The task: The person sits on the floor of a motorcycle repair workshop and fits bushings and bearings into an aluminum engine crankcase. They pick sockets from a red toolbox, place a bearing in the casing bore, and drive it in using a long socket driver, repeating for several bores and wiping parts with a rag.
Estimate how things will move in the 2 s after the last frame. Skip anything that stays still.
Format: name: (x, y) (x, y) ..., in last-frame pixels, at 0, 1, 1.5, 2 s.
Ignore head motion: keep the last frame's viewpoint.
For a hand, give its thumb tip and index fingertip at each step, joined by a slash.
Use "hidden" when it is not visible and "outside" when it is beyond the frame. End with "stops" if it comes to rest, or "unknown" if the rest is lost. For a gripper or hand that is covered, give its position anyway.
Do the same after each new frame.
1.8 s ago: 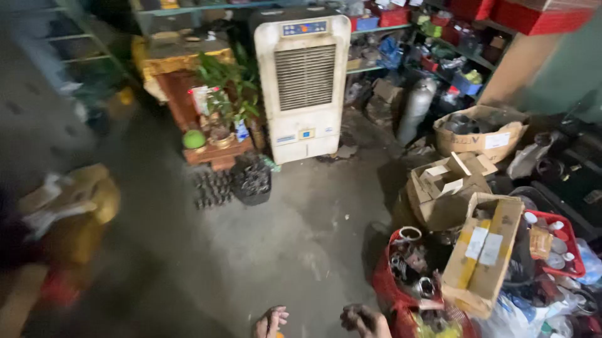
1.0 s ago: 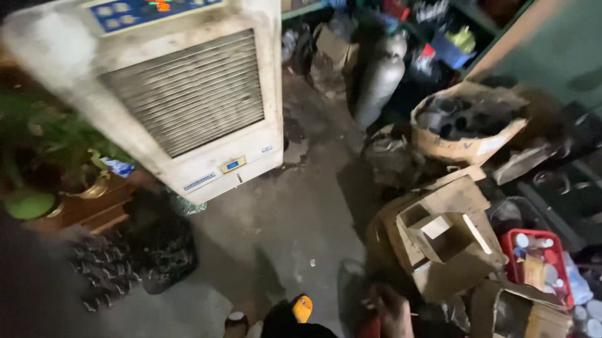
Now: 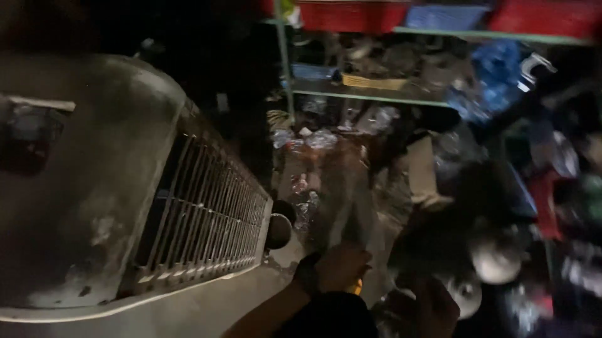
left hand: (373, 271)/(365, 268) (315, 91)/(324, 86) outside outside

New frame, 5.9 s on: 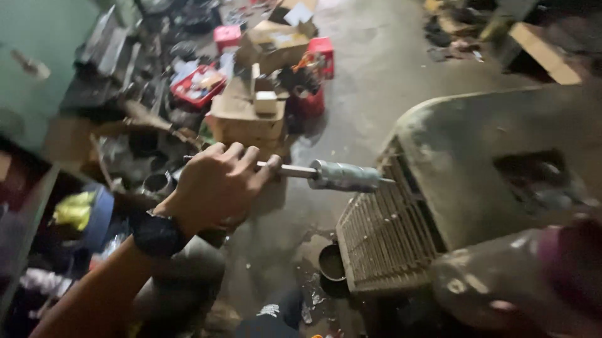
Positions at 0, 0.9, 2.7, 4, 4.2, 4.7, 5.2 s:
steel slide hammer puller: (325, 175) (244, 94) (359, 29) (352, 29) (352, 25) (340, 41) (343, 27)
clear jar of metal parts: hidden (286, 140) (358, 46) (380, 49) (383, 49) (402, 19) (389, 25)
pink jar lid: hidden (295, 132) (356, 43) (384, 46) (388, 47) (407, 16) (392, 22)
left hand: (255, 183)/(271, 157) (202, 106)/(211, 94) (365, 49)/(359, 44) (347, 43)/(343, 37) (346, 34)/(343, 32) (338, 47)/(337, 50) (343, 33)/(342, 35)

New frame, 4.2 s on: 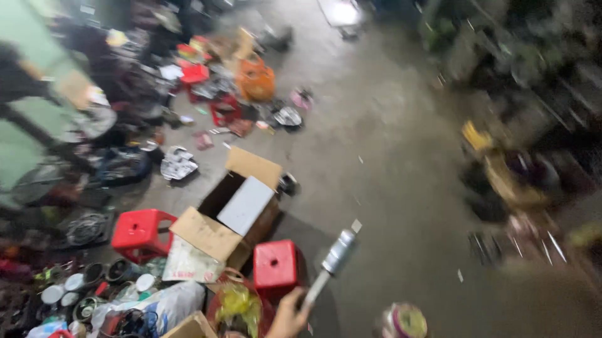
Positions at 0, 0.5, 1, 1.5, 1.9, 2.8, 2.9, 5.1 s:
steel slide hammer puller: (331, 263) (309, 269) (317, 232) (298, 138) (288, 100) (215, 115) (212, 117) (200, 130)
clear jar of metal parts: (397, 324) (448, 318) (410, 259) (383, 146) (364, 95) (249, 34) (241, 35) (217, 77)
pink jar lid: (408, 321) (462, 316) (419, 254) (388, 141) (367, 90) (250, 32) (243, 32) (220, 75)
left hand: (314, 298)/(310, 288) (302, 301)/(302, 299) (313, 264)/(312, 262) (305, 156)/(305, 157) (295, 110)/(295, 112) (224, 116)/(224, 119) (220, 118)/(220, 121) (171, 87)/(170, 88)
right hand: outside/(410, 320) (433, 323)/(458, 312) (404, 264)/(421, 245) (378, 152)/(389, 136) (359, 101)/(365, 83) (249, 39)/(248, 27) (241, 41)/(241, 29) (217, 82)/(220, 75)

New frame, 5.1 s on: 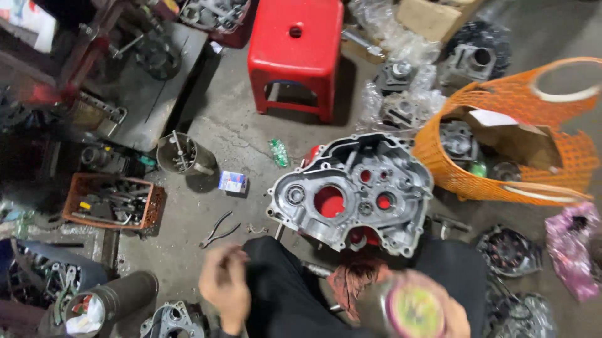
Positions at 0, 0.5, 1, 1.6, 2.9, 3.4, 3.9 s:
clear jar of metal parts: (400, 305) outside (357, 319) (342, 312) outside outside (233, 315)
pink jar lid: (417, 312) (355, 244) (357, 304) (333, 288) outside hidden hidden
left hand: (237, 252)/(235, 243) (281, 255)/(311, 215) (298, 253)/(330, 233) (286, 257)/(317, 237) outside/(247, 315) unknown
right hand: outside/(415, 303) (317, 302)/(359, 202) outside/(341, 251) (330, 337)/(335, 251) outside unknown

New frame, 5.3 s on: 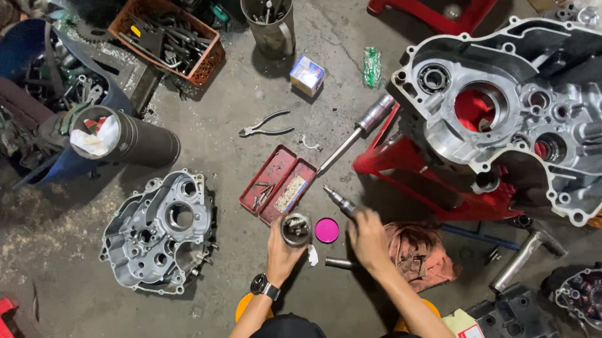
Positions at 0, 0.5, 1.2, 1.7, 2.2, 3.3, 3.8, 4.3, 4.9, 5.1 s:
clear jar of metal parts: (295, 230) (307, 235) stops
steel hand impact driver: (346, 207) (335, 207) (318, 209) (333, 212) (318, 187) (281, 174) (273, 174) (273, 174) hidden hidden
small screwdriver bit: (328, 190) (316, 193) (296, 199) (261, 195) (272, 204) hidden hidden hidden hidden hidden
left hand: (307, 240)/(283, 215) (294, 193)/(293, 181) (294, 199)/(296, 196) (263, 198)/(263, 195) (267, 204)/(265, 201) (282, 230)/(281, 217) (283, 233)/(284, 219) (251, 208)/(248, 201) (281, 204)/(263, 179) (275, 206)/(261, 177)
right hand: (348, 227)/(353, 215) (341, 221)/(345, 202) (313, 220)/(314, 204) (323, 220)/(323, 202) (295, 223)/(282, 214) (269, 198)/(261, 193) (333, 189)/(317, 172) (331, 176)/(328, 161) (324, 183)/(321, 175) (333, 167)/(336, 161)

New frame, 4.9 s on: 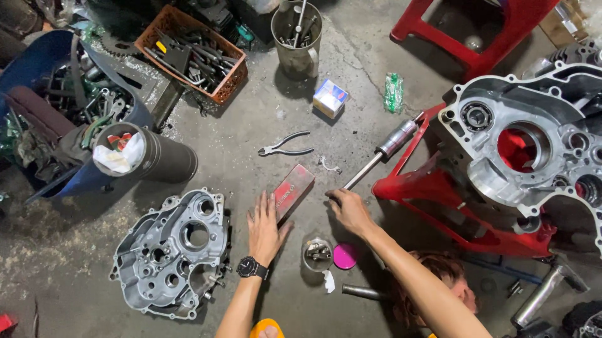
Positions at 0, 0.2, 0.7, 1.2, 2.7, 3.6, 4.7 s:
dirty reddish rag: (437, 289) (437, 289) (437, 289) (437, 289) (437, 289) (437, 289) (389, 244)
left hand: (287, 220)/(271, 194) (281, 221)/(269, 192) (274, 223)/(263, 186) (297, 196)/(296, 182) (277, 180)/(285, 189) (380, 238)/(382, 239) (356, 225)/(353, 226)
right hand: (331, 202)/(329, 193) (341, 186)/(344, 180) (336, 174)/(337, 167) (333, 178)/(335, 173) (329, 177)/(335, 170) (408, 261)/(412, 247) (420, 231)/(401, 226)

